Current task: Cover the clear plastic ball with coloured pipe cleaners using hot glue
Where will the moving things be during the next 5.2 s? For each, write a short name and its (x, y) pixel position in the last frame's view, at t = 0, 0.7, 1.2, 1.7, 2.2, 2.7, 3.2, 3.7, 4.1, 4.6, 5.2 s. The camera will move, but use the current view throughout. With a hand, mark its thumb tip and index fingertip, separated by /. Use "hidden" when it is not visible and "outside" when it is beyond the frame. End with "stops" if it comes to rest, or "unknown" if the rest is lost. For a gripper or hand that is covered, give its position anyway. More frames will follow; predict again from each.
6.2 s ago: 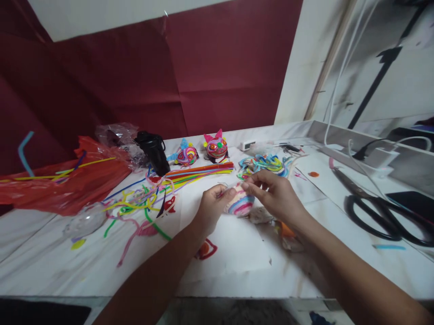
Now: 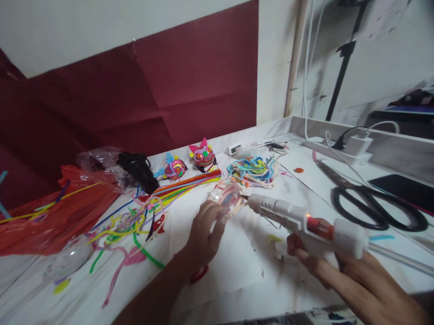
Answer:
clear plastic ball with coloured stripes: (227, 198) (231, 199) (232, 200) (240, 206) (243, 211) (243, 211) (241, 211) (241, 214) (243, 219) (235, 223) (234, 225)
white hot glue gun with orange trigger: hidden (310, 219) (317, 217) (317, 201) (313, 205) (318, 208) stops
left hand: (224, 217)/(228, 217) (225, 220)/(231, 222) (226, 220)/(231, 222) (227, 221)/(230, 223) (230, 221)/(232, 225) (231, 224)/(234, 226) (231, 223)/(234, 225) (231, 222)/(234, 228) (228, 223)/(227, 225) (231, 218)/(226, 222) (228, 220)/(222, 219)

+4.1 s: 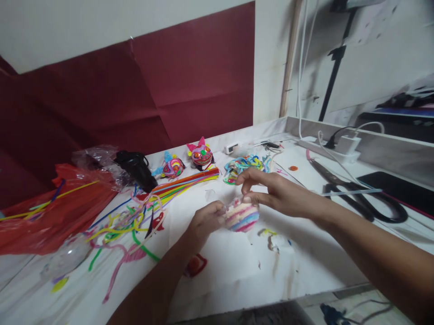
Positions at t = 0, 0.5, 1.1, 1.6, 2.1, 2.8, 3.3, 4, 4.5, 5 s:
clear plastic ball with coloured stripes: (241, 214) (233, 218) (233, 220) (231, 218) (229, 219) (227, 216) (229, 218) (228, 218) stops
left hand: (226, 218)/(225, 220) (229, 213)/(224, 217) (226, 215)/(221, 215) (223, 211)/(219, 213) (223, 211)/(218, 213) (223, 210)/(217, 212) (226, 214)/(219, 217) stops
right hand: (242, 198)/(240, 190) (229, 206)/(228, 194) (238, 212)/(235, 201) (236, 213)/(235, 193) (231, 213)/(230, 194) (231, 215)/(229, 195) (232, 218)/(232, 196) (234, 220)/(233, 196) (231, 220)/(232, 196) (230, 216)/(232, 204)

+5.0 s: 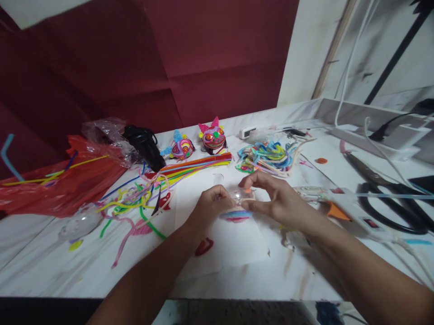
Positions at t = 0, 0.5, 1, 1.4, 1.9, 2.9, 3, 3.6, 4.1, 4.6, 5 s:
left hand: (236, 201)/(228, 203) (236, 201)/(228, 203) (234, 201)/(228, 203) (235, 203)/(228, 205) (234, 203)/(227, 205) (232, 200)/(226, 200) (230, 198)/(226, 200) (231, 200)/(226, 201) (230, 196)/(222, 198) stops
right hand: (243, 205)/(247, 193) (243, 200)/(242, 202) (243, 200)/(242, 202) (241, 199)/(242, 205) (245, 199)/(245, 198) (245, 197)/(239, 176) (245, 197)/(239, 176) (242, 201)/(236, 177) (240, 191)/(240, 176) (238, 191)/(237, 195) (236, 197)/(236, 201)

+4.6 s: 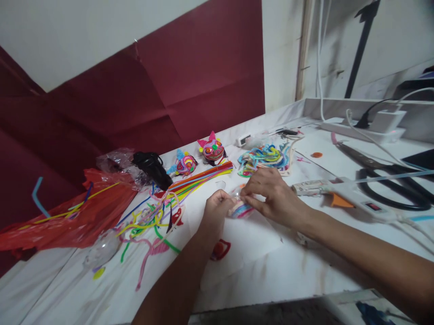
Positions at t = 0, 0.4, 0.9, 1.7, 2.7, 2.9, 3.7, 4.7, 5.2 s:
left hand: (235, 200)/(229, 204) (236, 201)/(229, 205) (234, 199)/(228, 204) (239, 203)/(231, 205) (244, 205)/(237, 209) (245, 205)/(237, 209) (243, 206)/(237, 209) (236, 198)/(229, 202) (231, 194)/(223, 199)
right hand: (243, 195)/(243, 199) (242, 201)/(243, 205) (251, 201)/(241, 200) (255, 197)/(258, 196) (252, 205)/(251, 205) (251, 204)/(249, 206) (248, 202)/(249, 206) (323, 201)/(333, 216) (317, 212)/(321, 222)

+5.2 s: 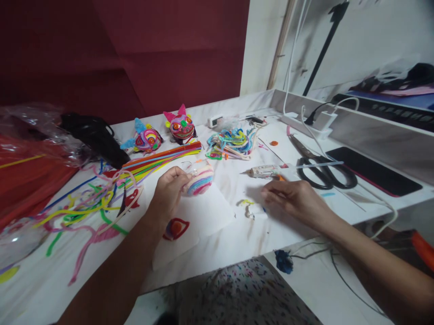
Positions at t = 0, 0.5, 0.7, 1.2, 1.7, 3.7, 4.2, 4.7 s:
clear plastic ball with coloured stripes: (198, 179) (197, 178) (198, 179) (202, 184) (210, 190) hidden hidden hidden
small white scrap with yellow-green strand: (252, 209) (243, 198) (239, 187) (229, 192) stops
pink pipe cleaner: (85, 247) (85, 247) (85, 247) (85, 247) (85, 247) (85, 247) (77, 274) (71, 189)
left hand: (192, 177)/(184, 182) (192, 178)/(185, 183) (192, 178)/(185, 183) (197, 183)/(189, 188) (208, 194)/(198, 196) unknown
right hand: (266, 193)/(267, 201) (243, 185)/(245, 190) (240, 175)/(243, 172) (232, 167)/(232, 173) (218, 146)/(223, 155) (126, 201)/(131, 206) (88, 254)/(88, 262) (59, 200)/(64, 198)

